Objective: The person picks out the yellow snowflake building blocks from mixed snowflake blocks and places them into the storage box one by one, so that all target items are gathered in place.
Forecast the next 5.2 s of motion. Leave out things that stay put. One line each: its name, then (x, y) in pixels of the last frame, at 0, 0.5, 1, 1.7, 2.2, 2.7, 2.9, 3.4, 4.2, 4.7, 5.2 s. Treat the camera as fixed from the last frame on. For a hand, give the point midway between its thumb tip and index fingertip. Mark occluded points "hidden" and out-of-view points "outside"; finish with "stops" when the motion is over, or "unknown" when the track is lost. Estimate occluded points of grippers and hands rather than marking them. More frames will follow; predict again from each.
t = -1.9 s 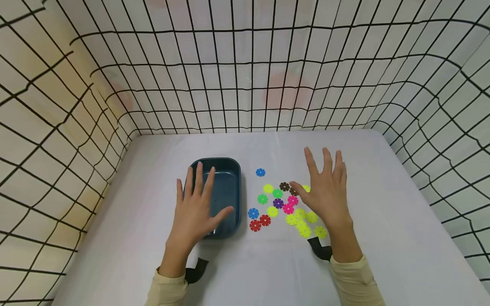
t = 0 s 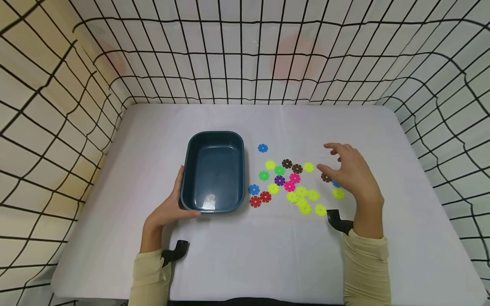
yellow snowflake block: (309, 167) (309, 167) (309, 167) (308, 169) (307, 169) (307, 169) (306, 167) (290, 158) (231, 143) (215, 139) (205, 145)
right hand: (324, 157) (313, 164) (311, 169) (311, 171) (311, 171) (311, 171) (309, 169) (293, 160) (236, 144) (219, 140) (210, 145)

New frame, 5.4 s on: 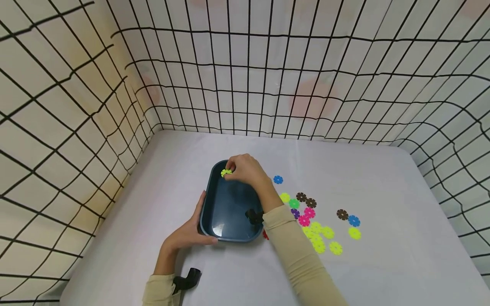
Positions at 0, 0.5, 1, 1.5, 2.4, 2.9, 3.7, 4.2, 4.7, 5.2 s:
right hand: (230, 173) (226, 175) (228, 177) (229, 178) (228, 179) (224, 177) (237, 166) (248, 165) (257, 173) (271, 180)

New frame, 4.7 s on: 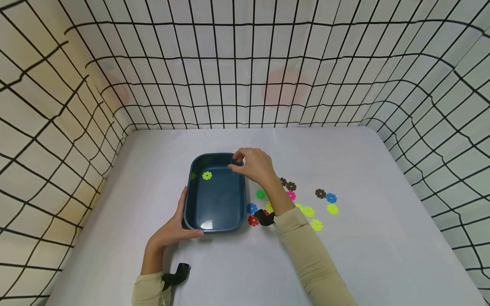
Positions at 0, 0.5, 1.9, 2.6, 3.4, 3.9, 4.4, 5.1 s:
right hand: (235, 164) (250, 169) (268, 184) stops

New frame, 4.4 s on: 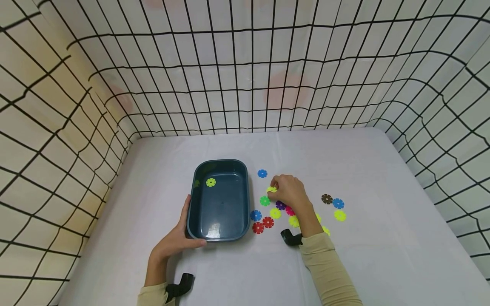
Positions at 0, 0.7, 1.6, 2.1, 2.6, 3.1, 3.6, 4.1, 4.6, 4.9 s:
yellow snowflake block: (272, 190) (272, 189) (264, 183) (262, 178) (250, 169) (225, 164) (208, 169) (201, 176) (205, 180) (208, 181)
right hand: (273, 191) (274, 191) (267, 185) (264, 179) (253, 170) (228, 164) (212, 169) (206, 176) (209, 179) (213, 181)

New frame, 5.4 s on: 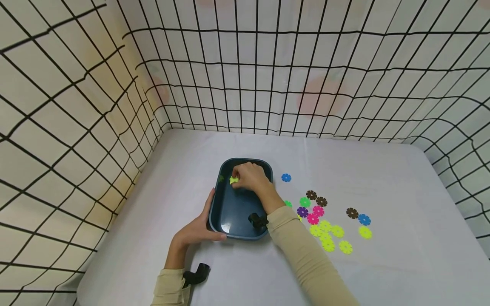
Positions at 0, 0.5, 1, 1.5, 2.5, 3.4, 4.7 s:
right hand: (236, 181) (235, 183) (234, 183) (231, 181) (237, 175) (293, 185) (299, 217)

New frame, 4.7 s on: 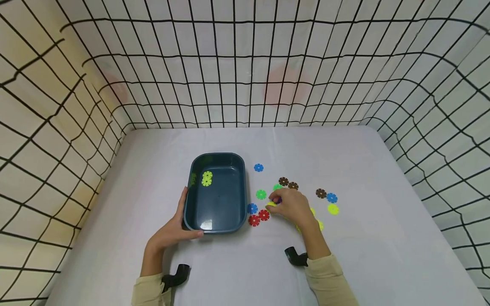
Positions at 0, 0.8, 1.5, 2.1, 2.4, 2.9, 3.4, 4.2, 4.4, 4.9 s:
yellow snowflake block: (272, 205) (272, 205) (271, 205) (271, 205) (271, 206) (270, 205) (265, 196) (251, 178) (245, 175) (225, 171)
right hand: (272, 204) (275, 206) (275, 207) (275, 207) (275, 207) (273, 205) (269, 197) (256, 178) (250, 176) (229, 172)

